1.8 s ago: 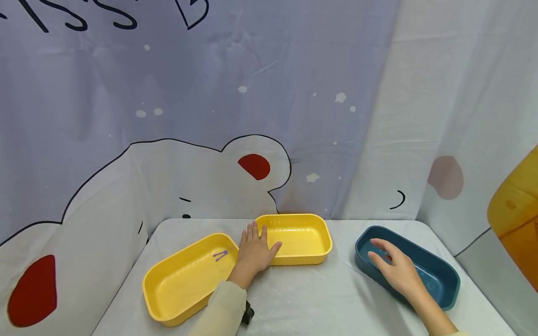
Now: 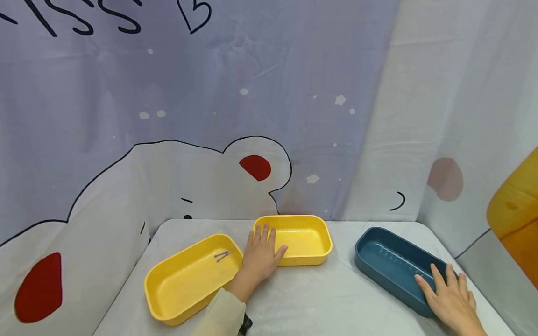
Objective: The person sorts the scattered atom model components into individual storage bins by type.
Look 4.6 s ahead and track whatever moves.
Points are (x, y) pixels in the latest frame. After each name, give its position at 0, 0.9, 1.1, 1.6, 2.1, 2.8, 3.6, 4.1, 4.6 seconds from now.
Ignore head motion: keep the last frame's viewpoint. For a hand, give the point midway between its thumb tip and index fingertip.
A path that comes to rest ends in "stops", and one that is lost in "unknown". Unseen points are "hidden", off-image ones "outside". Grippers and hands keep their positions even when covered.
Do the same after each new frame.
left hand: (277, 236) (297, 262) (300, 272) (305, 302) (304, 324) outside outside outside (303, 322)

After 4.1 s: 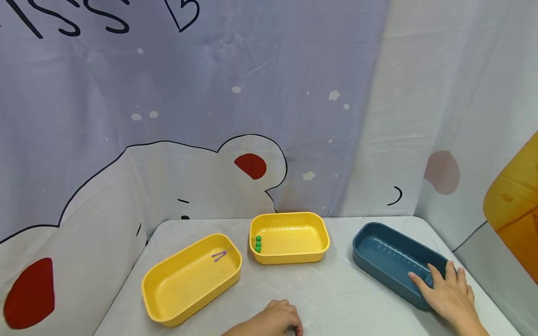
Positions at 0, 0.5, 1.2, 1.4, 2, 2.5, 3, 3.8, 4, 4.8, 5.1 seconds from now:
pink plastic model piece: hidden (307, 324) (325, 305) (328, 301) (342, 289) (352, 272) (368, 257) (376, 245) (370, 258) hidden hidden
left hand: (296, 335) (301, 321) (318, 300) (322, 296) (334, 284) (345, 268) (361, 253) (371, 241) (372, 238) (365, 258) (351, 267)

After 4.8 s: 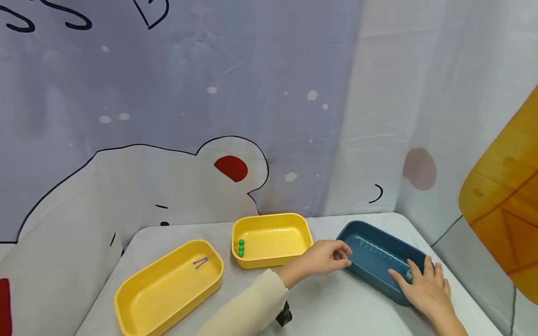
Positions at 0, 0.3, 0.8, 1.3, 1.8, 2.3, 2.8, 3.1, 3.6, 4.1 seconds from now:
left hand: (347, 259) (334, 269) (319, 284) (305, 307) (299, 327) outside outside stops

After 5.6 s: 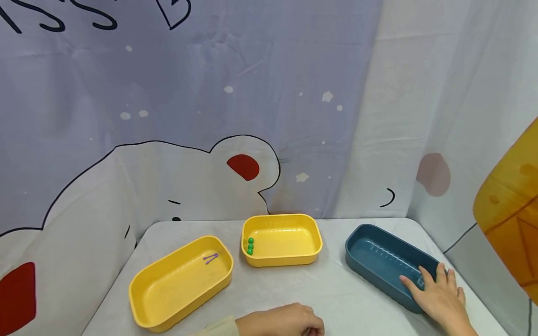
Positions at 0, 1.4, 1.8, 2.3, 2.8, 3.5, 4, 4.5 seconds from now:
pink plastic model piece: hidden (342, 303) (345, 290) (352, 280) (359, 269) (363, 256) (366, 253) (364, 265)
left hand: outside (334, 297) (338, 286) (346, 276) (353, 267) (356, 252) (360, 251) (363, 249)

